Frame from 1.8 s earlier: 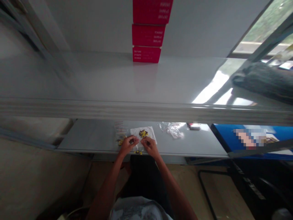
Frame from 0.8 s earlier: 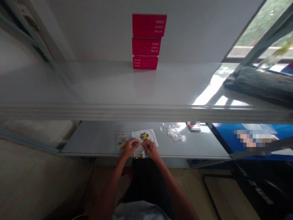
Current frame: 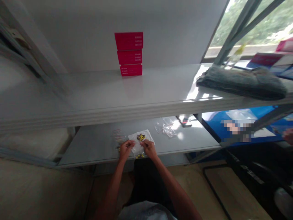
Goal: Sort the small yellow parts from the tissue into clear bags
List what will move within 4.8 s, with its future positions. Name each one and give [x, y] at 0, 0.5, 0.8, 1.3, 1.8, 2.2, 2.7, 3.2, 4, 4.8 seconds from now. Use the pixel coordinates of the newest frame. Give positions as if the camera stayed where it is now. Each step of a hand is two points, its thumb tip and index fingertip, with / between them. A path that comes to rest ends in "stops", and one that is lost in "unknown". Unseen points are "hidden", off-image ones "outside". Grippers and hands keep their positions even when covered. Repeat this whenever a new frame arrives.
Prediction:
small clear zip bag: [138, 151] [122, 144] hidden hidden hidden [119, 143] stops
small clear zip bag: hidden hidden hidden hidden [158, 130] [140, 143] [135, 148] [133, 148] [136, 145] [134, 145]
left hand: [134, 143]/[135, 142] [119, 136]/[120, 136] [123, 139]/[123, 135] [125, 141]/[122, 134] [123, 141]/[123, 136] [139, 145]/[137, 140] [130, 145]/[131, 144] [130, 144]/[128, 139] [136, 141]/[135, 136] [133, 140]/[133, 137]
right hand: [141, 142]/[142, 148] [148, 138]/[145, 144] [147, 138]/[144, 145] [157, 135]/[154, 134] [159, 133]/[156, 134] [144, 141]/[142, 141] [149, 142]/[147, 140] [149, 137]/[146, 136] [139, 138]/[138, 140] [145, 137]/[143, 137]

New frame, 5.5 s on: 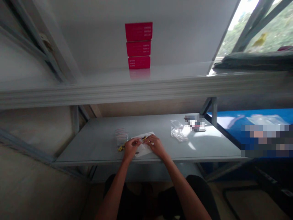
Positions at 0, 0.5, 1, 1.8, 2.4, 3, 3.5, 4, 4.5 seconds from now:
left hand: [141, 142]/[140, 139] [136, 138]/[134, 133] [142, 141]/[141, 139] [136, 138]/[135, 134] [142, 143]/[141, 138] [139, 139]/[138, 137] [142, 142]/[141, 138] [138, 139]/[137, 135] [141, 141]/[139, 135]

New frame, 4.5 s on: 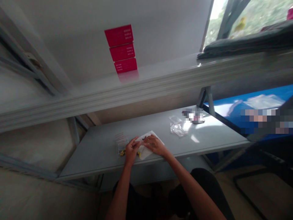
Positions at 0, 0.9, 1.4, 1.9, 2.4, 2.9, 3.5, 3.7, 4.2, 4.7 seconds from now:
small clear zip bag: [141, 149] [142, 153] [144, 152] [145, 153] [143, 150] [145, 150] [145, 153] [147, 153] [144, 151] [142, 153]
left hand: [141, 142]/[139, 137] [141, 143]/[141, 143] stops
right hand: [145, 144]/[143, 144] [143, 143]/[143, 145] [144, 142]/[143, 145] [144, 143]/[144, 146] [144, 142]/[144, 145] [145, 142]/[144, 145] [144, 144]/[142, 146] [145, 142]/[144, 145] [145, 141]/[147, 146] [147, 140]/[150, 145]

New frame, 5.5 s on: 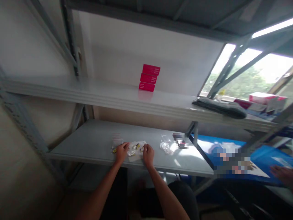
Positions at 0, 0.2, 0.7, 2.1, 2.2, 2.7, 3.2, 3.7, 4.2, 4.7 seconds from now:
small clear zip bag: [131, 150] [122, 146] [118, 143] stops
small clear zip bag: hidden hidden [161, 142] [132, 152] [132, 152] [128, 149] [131, 151] [130, 150] [128, 150] [130, 150]
left hand: [130, 144]/[131, 145] [119, 140]/[120, 142] [120, 141]/[120, 136] [131, 147]/[132, 146] [131, 147]/[132, 145] [129, 144]/[129, 141] [131, 147]/[132, 144] [130, 145]/[129, 146] [130, 146]/[129, 141] [132, 148]/[132, 143]
right hand: [145, 145]/[143, 149] [158, 144]/[156, 143] [160, 143]/[157, 141] [135, 147]/[133, 148] [134, 147]/[133, 148] [134, 148]/[133, 148] [134, 148]/[133, 149] [138, 146]/[137, 142] [147, 149]/[145, 151] [134, 149]/[132, 147]

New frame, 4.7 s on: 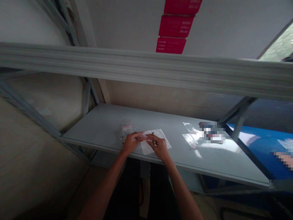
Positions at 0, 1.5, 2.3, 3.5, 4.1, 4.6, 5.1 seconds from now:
small clear zip bag: [142, 141] [142, 143] [142, 142] [143, 146] [143, 145] [145, 150] [145, 151]
left hand: [145, 138]/[145, 133] [145, 138]/[146, 134] [145, 138]/[146, 135] [144, 140]/[145, 139] [143, 139]/[145, 137] [146, 140]/[144, 141] [146, 141]/[144, 142]
right hand: [147, 140]/[145, 137] [157, 139]/[155, 140] [163, 140]/[160, 139] [148, 142]/[146, 142] [149, 139]/[148, 141] [147, 140]/[146, 143] [148, 142]/[145, 144]

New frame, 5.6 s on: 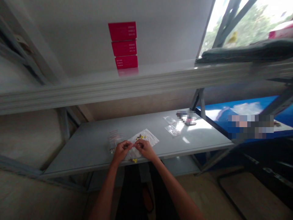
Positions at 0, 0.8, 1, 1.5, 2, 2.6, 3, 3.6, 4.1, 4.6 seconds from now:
small clear zip bag: [134, 153] [134, 154] [133, 153] [134, 155] [122, 147] [115, 141] stops
small clear zip bag: hidden hidden hidden hidden hidden [174, 131] [164, 136] [133, 144] [136, 148] [131, 144]
left hand: [133, 145]/[133, 145] [134, 145]/[133, 147] [132, 144]/[132, 145] [133, 145]/[133, 147] [121, 140]/[122, 142] [124, 147]/[123, 138] [137, 145]/[137, 137] [130, 142]/[130, 140] [134, 144]/[135, 141] [128, 141]/[129, 136]
right hand: [135, 145]/[134, 147] [135, 146]/[134, 148] [134, 145]/[134, 147] [135, 146]/[134, 149] [137, 144]/[135, 146] [173, 136]/[175, 130] [162, 133]/[159, 134] [141, 141]/[138, 141] [135, 145]/[134, 147] [140, 141]/[138, 139]

